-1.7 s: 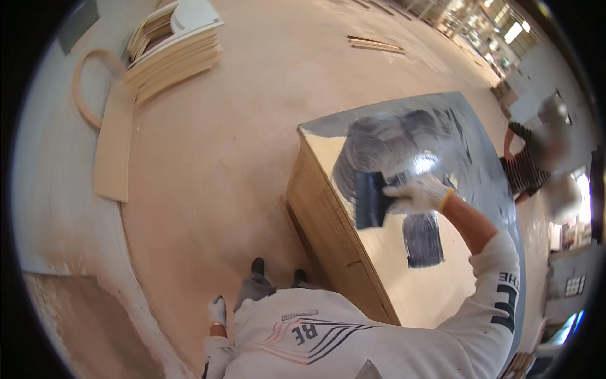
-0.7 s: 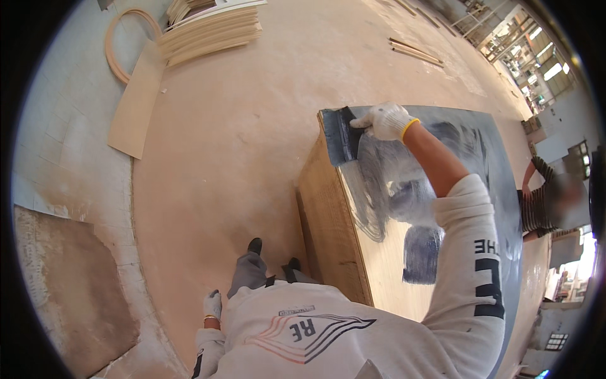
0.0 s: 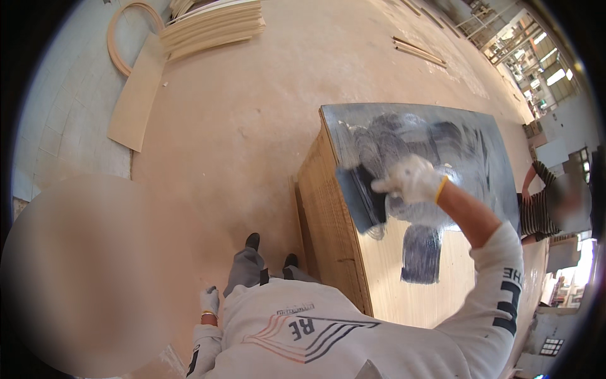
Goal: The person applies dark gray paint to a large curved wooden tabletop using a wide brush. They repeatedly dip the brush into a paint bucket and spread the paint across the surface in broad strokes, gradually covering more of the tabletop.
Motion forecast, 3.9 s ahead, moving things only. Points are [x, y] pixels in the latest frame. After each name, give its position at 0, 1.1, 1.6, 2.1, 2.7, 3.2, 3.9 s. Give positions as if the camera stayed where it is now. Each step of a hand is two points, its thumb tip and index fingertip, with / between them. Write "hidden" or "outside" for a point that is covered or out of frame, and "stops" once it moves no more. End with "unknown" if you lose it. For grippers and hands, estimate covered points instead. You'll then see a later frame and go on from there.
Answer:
wide dark paint brush: [365, 195] [382, 200] [361, 142] [370, 148] [378, 155] [396, 190] [383, 223]
left hand: [214, 286]/[214, 283] [208, 285]/[208, 281] [218, 301]/[220, 301] [215, 289]/[215, 286] [211, 253]/[212, 250] [201, 222]/[203, 222] [350, 233]/[368, 217]
right hand: [395, 187]/[377, 180] [412, 201]/[398, 194] [391, 144]/[377, 133] [397, 153]/[385, 141] [398, 170]/[391, 159] [407, 210]/[410, 198] [368, 229]/[365, 219]

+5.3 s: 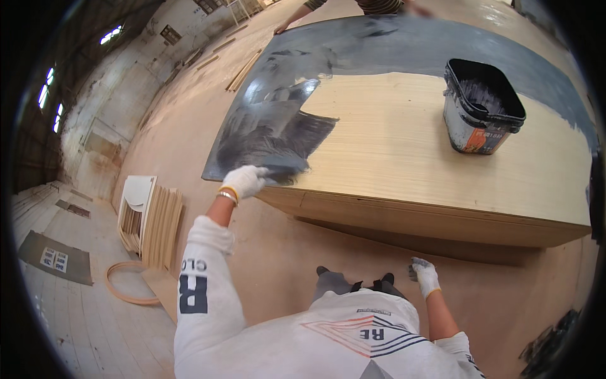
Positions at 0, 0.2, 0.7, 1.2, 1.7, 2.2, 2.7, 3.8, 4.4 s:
wide dark paint brush: [278, 174] [281, 178] [282, 187] [334, 195] [326, 180] [343, 174] [313, 170] [281, 99] [306, 88]
small gray pad: [413, 273] [413, 273] [408, 271] [410, 269] [410, 273] [381, 256] [376, 224] [392, 267] [389, 277]
left hand: [265, 181]/[266, 173] [265, 193]/[266, 185] [269, 202]/[269, 195] [323, 217]/[317, 208] [315, 199]/[313, 194] [326, 189]/[325, 184] [306, 190]/[304, 181] [257, 106]/[264, 101] [284, 87]/[291, 83]
right hand: [415, 264]/[412, 258] [414, 265]/[412, 259] [410, 264]/[407, 257] [410, 262]/[409, 255] [409, 267]/[406, 261] [385, 250]/[378, 240] [376, 213]/[372, 202] [399, 257]/[400, 254] [397, 269]/[400, 264]

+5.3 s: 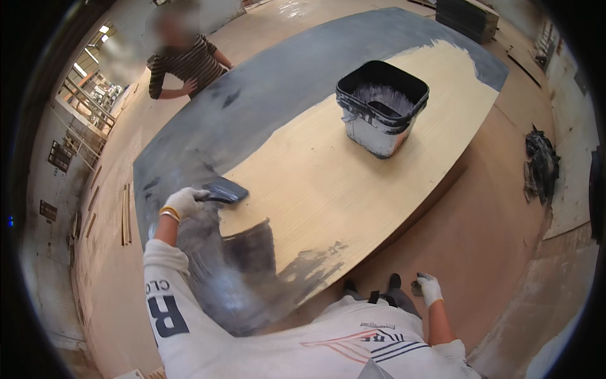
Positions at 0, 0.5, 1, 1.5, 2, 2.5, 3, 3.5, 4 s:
wide dark paint brush: [223, 192] [196, 202] [185, 226] [200, 230] [220, 236] [213, 228] [243, 229] [230, 202] [241, 182]
small gray pad: [417, 288] [409, 280] [409, 281] [415, 279] [420, 277] [428, 270] stops
left hand: [199, 204]/[203, 194] [184, 212]/[186, 204] [167, 230]/[170, 225] [185, 233]/[189, 223] [202, 252]/[206, 239] [196, 243]/[204, 233] [217, 242]/[221, 236] [210, 215]/[216, 208] [218, 187]/[223, 184]
right hand: [418, 278]/[416, 274] [412, 272]/[411, 266] [413, 269]/[411, 265] [412, 266]/[410, 261] [421, 267]/[417, 262] [430, 260]/[427, 254] [429, 259]/[426, 254] [434, 257]/[431, 251] [434, 262]/[432, 255]

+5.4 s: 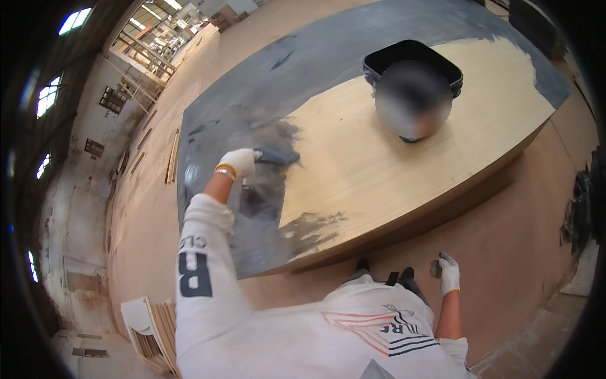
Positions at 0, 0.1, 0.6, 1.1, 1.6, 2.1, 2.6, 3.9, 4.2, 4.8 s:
wide dark paint brush: [276, 156] [281, 151] [292, 179] [287, 164] [248, 180] [261, 201] [242, 212] [311, 200] [308, 200] [303, 228]
small gray pad: [436, 268] [434, 270] [439, 268] [433, 262] [438, 270] [444, 268] [447, 272] [452, 260] [458, 239] [477, 222]
left hand: [254, 164]/[263, 157] [257, 165]/[267, 158] [264, 188]/[274, 179] [260, 175]/[267, 168] [229, 188]/[235, 184] [237, 205]/[248, 196] [222, 224]/[232, 214] [283, 212]/[296, 201] [288, 223]/[294, 208] [289, 255]/[288, 244]
right hand: [441, 259]/[440, 252] [439, 260]/[439, 252] [443, 259]/[442, 252] [434, 252]/[432, 245] [442, 260]/[441, 253] [448, 260]/[448, 252] [452, 263]/[451, 255] [456, 249]/[453, 243] [458, 228]/[454, 224] [469, 211]/[468, 213]

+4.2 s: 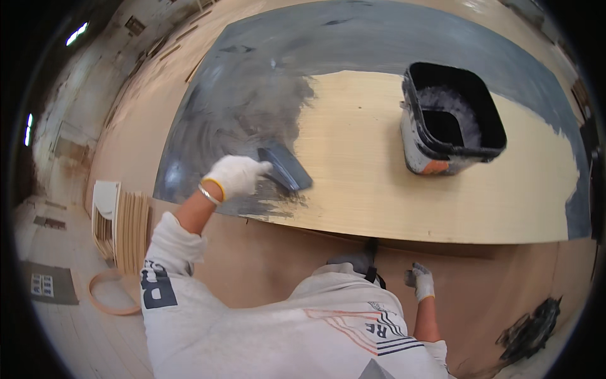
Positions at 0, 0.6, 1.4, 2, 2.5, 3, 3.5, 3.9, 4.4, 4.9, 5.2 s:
wide dark paint brush: [283, 169] [266, 192] [268, 181] [262, 201] [251, 220] [264, 209] [351, 208] [364, 206] [298, 189] [269, 189] [301, 189]
small gray pad: [410, 278] [437, 273] [451, 263] [451, 261] hidden hidden hidden [398, 248] hidden hidden hidden
left hand: [253, 181]/[267, 170] [240, 212]/[246, 199] [253, 200]/[257, 193] [237, 221]/[241, 210] [234, 243]/[238, 230] [245, 233]/[246, 219] [362, 239]/[341, 227] [398, 253]/[393, 234] [327, 289]/[326, 283] [337, 309]/[338, 306] [326, 304]/[327, 300]
right hand: [416, 268]/[415, 262] [437, 258]/[435, 260] [449, 254]/[446, 255] [447, 253]/[446, 254] [443, 250]/[444, 245] [442, 246]/[442, 243] [414, 269]/[401, 260] [394, 229]/[388, 205] [316, 173]/[309, 167] [264, 160]/[262, 162] [295, 158]/[297, 159]

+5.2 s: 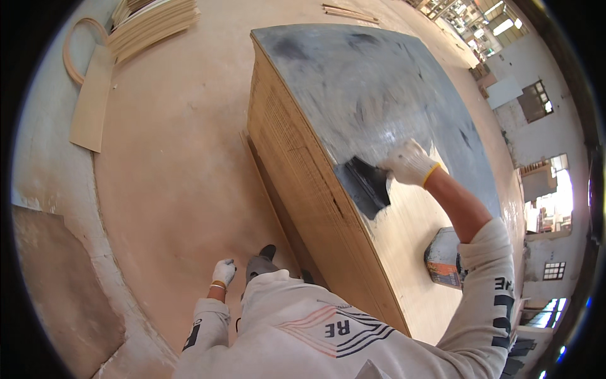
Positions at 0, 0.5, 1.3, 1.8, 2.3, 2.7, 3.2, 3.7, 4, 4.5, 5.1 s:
wide dark paint brush: [365, 185] [356, 171] [380, 217] [368, 208] [372, 210] [393, 258] [425, 296] [449, 330] [457, 328] [499, 304] [477, 309]
black paint bucket with orange label: [446, 258] [446, 258] [446, 258] [446, 258] [446, 258] [446, 258] [446, 258] [465, 263] [469, 276] [471, 293] [487, 337]
small gray pad: hidden hidden [230, 256] [238, 253] [238, 250] [244, 254] [299, 277] [432, 254] [442, 265] [443, 272] [459, 311]
left hand: [233, 264]/[233, 261] [230, 255]/[231, 252] [233, 250]/[235, 248] [242, 246]/[244, 245] [246, 244]/[247, 244] [251, 248]/[252, 247] [308, 269]/[308, 267] [456, 237]/[448, 236] [462, 253]/[458, 251] [462, 260]/[459, 261] [479, 302]/[472, 303]
right hand: [393, 169]/[389, 170] [380, 152]/[380, 154] [405, 207]/[407, 211] [390, 203]/[395, 204] [390, 203]/[394, 201] [412, 257]/[417, 253] [437, 305]/[439, 300] [447, 346]/[450, 344] [444, 347]/[451, 343] [486, 324]/[493, 316] [486, 314]/[487, 308]

